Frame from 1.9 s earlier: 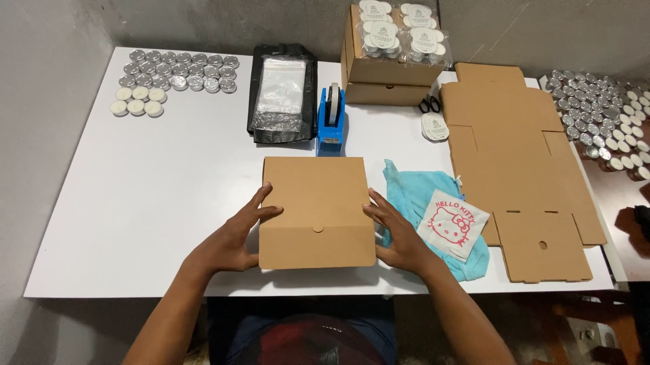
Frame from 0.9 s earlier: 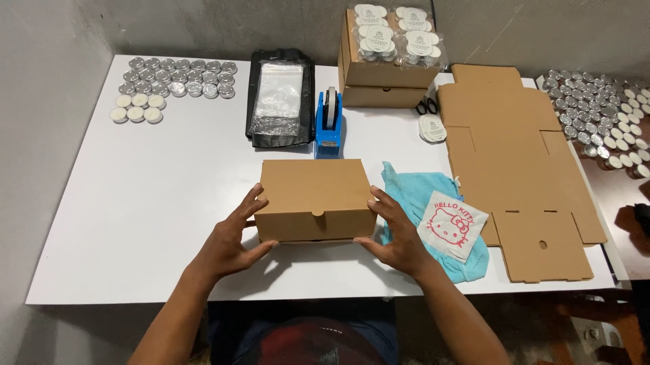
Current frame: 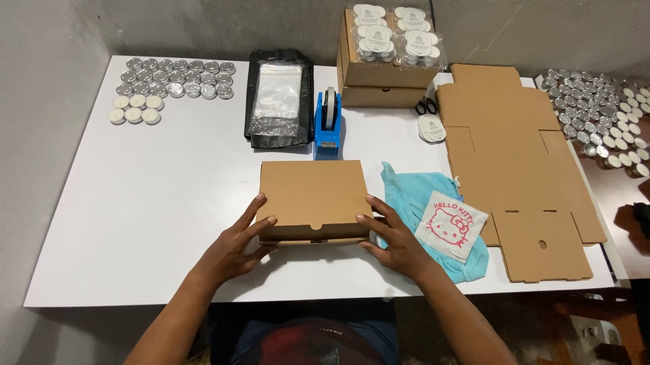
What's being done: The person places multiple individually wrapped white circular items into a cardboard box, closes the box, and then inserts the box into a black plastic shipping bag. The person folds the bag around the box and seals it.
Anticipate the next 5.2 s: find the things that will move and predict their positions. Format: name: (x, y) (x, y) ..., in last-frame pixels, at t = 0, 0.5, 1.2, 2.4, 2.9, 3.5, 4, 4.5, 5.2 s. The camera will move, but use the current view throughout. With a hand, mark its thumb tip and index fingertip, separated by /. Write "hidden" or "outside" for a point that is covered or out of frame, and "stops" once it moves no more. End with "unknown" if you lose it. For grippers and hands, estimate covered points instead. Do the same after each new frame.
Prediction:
left hand: (271, 248)/(278, 219) (271, 246)/(284, 226) (271, 249)/(284, 227) (270, 249)/(261, 235) (276, 249)/(278, 234) (272, 231)/(275, 227) (281, 242)/(277, 231) (281, 245)/(274, 232) (290, 244)/(276, 204)
right hand: (358, 243)/(355, 216) (360, 242)/(354, 224) (349, 245)/(336, 227) (359, 225)/(355, 214) (357, 223)/(347, 216) (363, 214)/(360, 208) (355, 228)/(355, 219) (346, 235)/(344, 219) (347, 229)/(352, 193)

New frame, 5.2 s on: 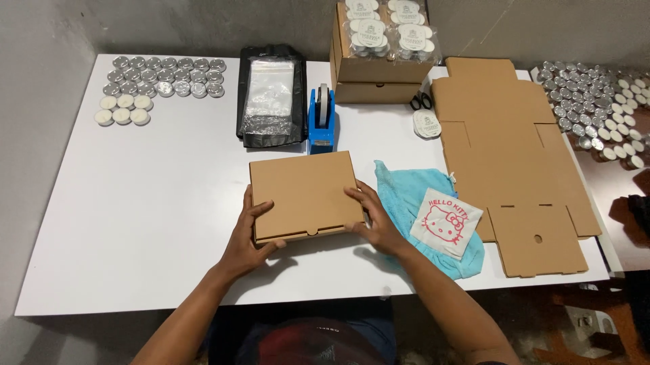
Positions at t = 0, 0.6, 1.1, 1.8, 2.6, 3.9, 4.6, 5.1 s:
brown cardboard mailer box: (306, 198) (322, 201) (360, 197) (369, 198) (369, 197) (369, 197) (369, 197) (376, 191)
black plastic shipping bag: (272, 96) (272, 96) (272, 96) (272, 96) (268, 97) (228, 75) (181, 199) (182, 202)
left hand: (288, 244)/(272, 203) (295, 222)/(288, 189) (335, 216)/(327, 184) (251, 177)/(253, 165) (252, 130)/(245, 116) (199, 67)/(202, 62) (257, 215)/(239, 200) (327, 211)/(322, 191)
right hand: (345, 228)/(349, 190) (355, 212)/(372, 172) (393, 209)/(408, 170) (391, 191)/(403, 163) (386, 180)/(398, 156) (389, 179)/(398, 155) (400, 191)/(418, 164) (408, 197)/(414, 166)

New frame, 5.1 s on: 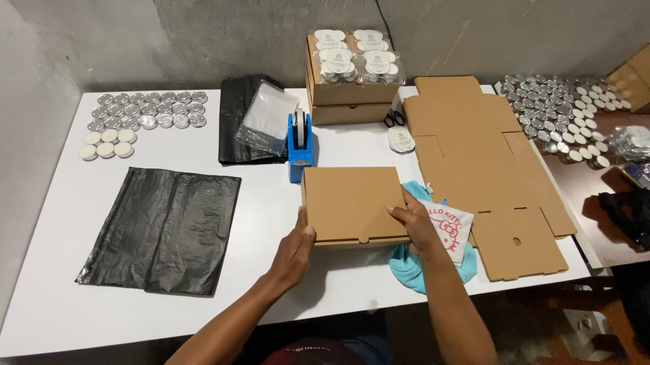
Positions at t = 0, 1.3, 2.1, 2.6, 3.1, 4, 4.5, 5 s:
brown cardboard mailer box: (355, 207) (414, 194) stops
black plastic shipping bag: (165, 230) (155, 233) (216, 239) (235, 239) (224, 242) (221, 242) (191, 235) (0, 201)
left hand: (308, 229)/(304, 210) (177, 234)/(152, 219) (238, 256)/(216, 240) (212, 261)/(172, 248) (183, 269)/(167, 269) (133, 267)/(129, 271) (76, 248)/(81, 243) outside
right hand: (387, 209)/(391, 180) (423, 200)/(443, 185) (290, 247)/(288, 225) (272, 254)/(239, 244) (301, 237)/(281, 234) (297, 263)/(291, 237) (297, 269)/(286, 240) (299, 260)/(301, 234)

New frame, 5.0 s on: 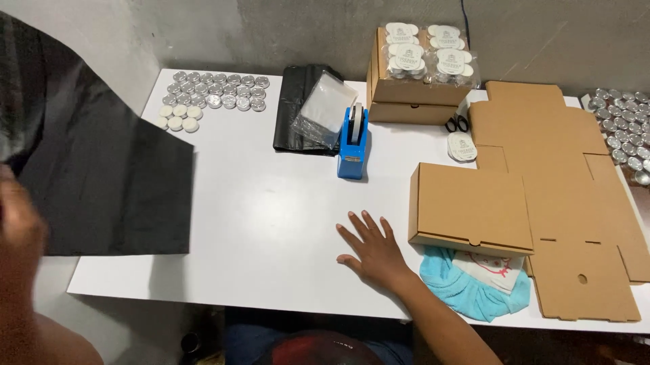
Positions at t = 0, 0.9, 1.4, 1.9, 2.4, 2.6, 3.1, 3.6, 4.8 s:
black plastic shipping bag: (91, 162) (234, 238) (234, 227) (235, 224) (238, 222) (242, 216) (247, 220) (235, 217) (231, 216)
left hand: (31, 178)/(27, 162) (317, 248)/(321, 237) (255, 240)/(241, 209) (340, 264)/(311, 245) (318, 240)/(312, 245) (312, 235)/(310, 241) (331, 240)/(315, 232) (292, 224)/(290, 215) (288, 220)/(289, 217)
right hand: (335, 256)/(340, 230) (360, 265)/(363, 238) (333, 250)/(330, 229) (344, 242)/(339, 224) (345, 244)/(337, 233) (336, 252)/(324, 236) (330, 259)/(336, 256) (381, 238)/(374, 230) (505, 204)/(503, 209)

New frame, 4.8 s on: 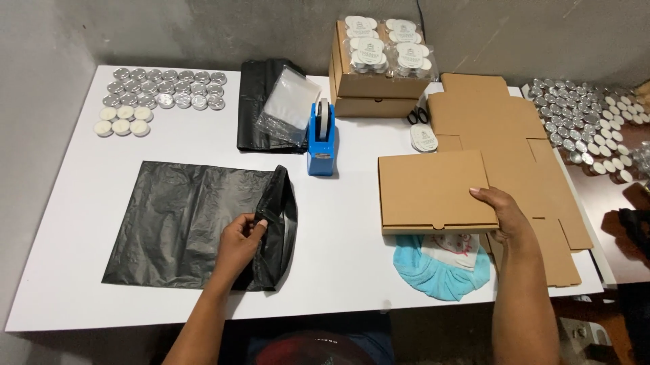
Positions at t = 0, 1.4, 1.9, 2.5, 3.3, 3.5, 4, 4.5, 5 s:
brown cardboard mailer box: (437, 192) (345, 228) (341, 230) (345, 228) (321, 235) (311, 237) (300, 237) (296, 240) (289, 240)
black plastic shipping bag: (201, 225) (213, 248) (215, 250) (231, 242) (230, 245) (226, 242) (210, 236) (205, 241) (196, 239)
left hand: (263, 223)/(264, 220) (290, 226)/(299, 224) (301, 209)/(298, 186) (319, 210)/(313, 185) (334, 221)/(318, 193) (334, 220)/(316, 192) (312, 224)/(301, 193) (307, 227)/(294, 195) (286, 237)/(279, 195)
right hand: (470, 189)/(467, 194) (377, 223)/(377, 216) (376, 225)/(377, 215) (379, 223)/(378, 216) (365, 229)/(366, 217) (355, 231)/(356, 219) (346, 239)/(351, 222) (343, 241)/(348, 223) (338, 239)/(342, 222)

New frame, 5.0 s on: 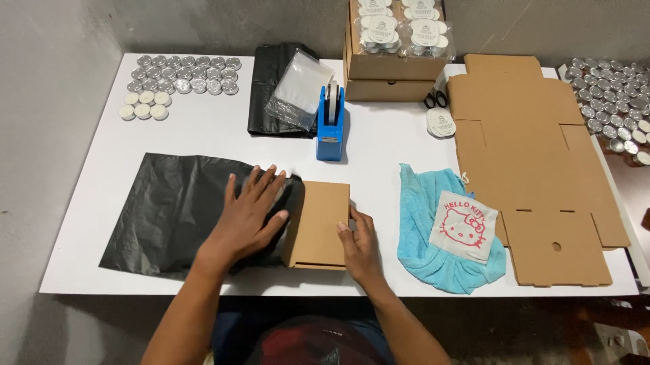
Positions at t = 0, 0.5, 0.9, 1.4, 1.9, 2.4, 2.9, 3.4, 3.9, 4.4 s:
brown cardboard mailer box: (297, 223) (316, 227) (320, 228) (317, 226) (316, 231) (319, 233) (315, 235) (308, 232) (280, 228) (278, 230)
black plastic shipping bag: (203, 215) (226, 227) (233, 228) (229, 230) (239, 226) (238, 225) (264, 234) (264, 224) (238, 209) (242, 210)
left hand: (289, 218)/(285, 177) (269, 277)/(295, 216) (273, 277)/(302, 215) (305, 274)/(302, 204) (325, 186)/(305, 196) (281, 293)/(301, 229) (331, 278)/(330, 213) (330, 196)/(311, 192) (259, 287)/(234, 265) (305, 304)/(250, 254)
right hand: (343, 223)/(350, 207) (367, 227)/(370, 209) (370, 228)/(374, 209) (369, 227)/(371, 206) (367, 232)/(370, 210) (370, 234)/(372, 210) (368, 233)/(371, 211) (364, 232)/(365, 210) (346, 242)/(346, 203) (330, 234)/(304, 195)

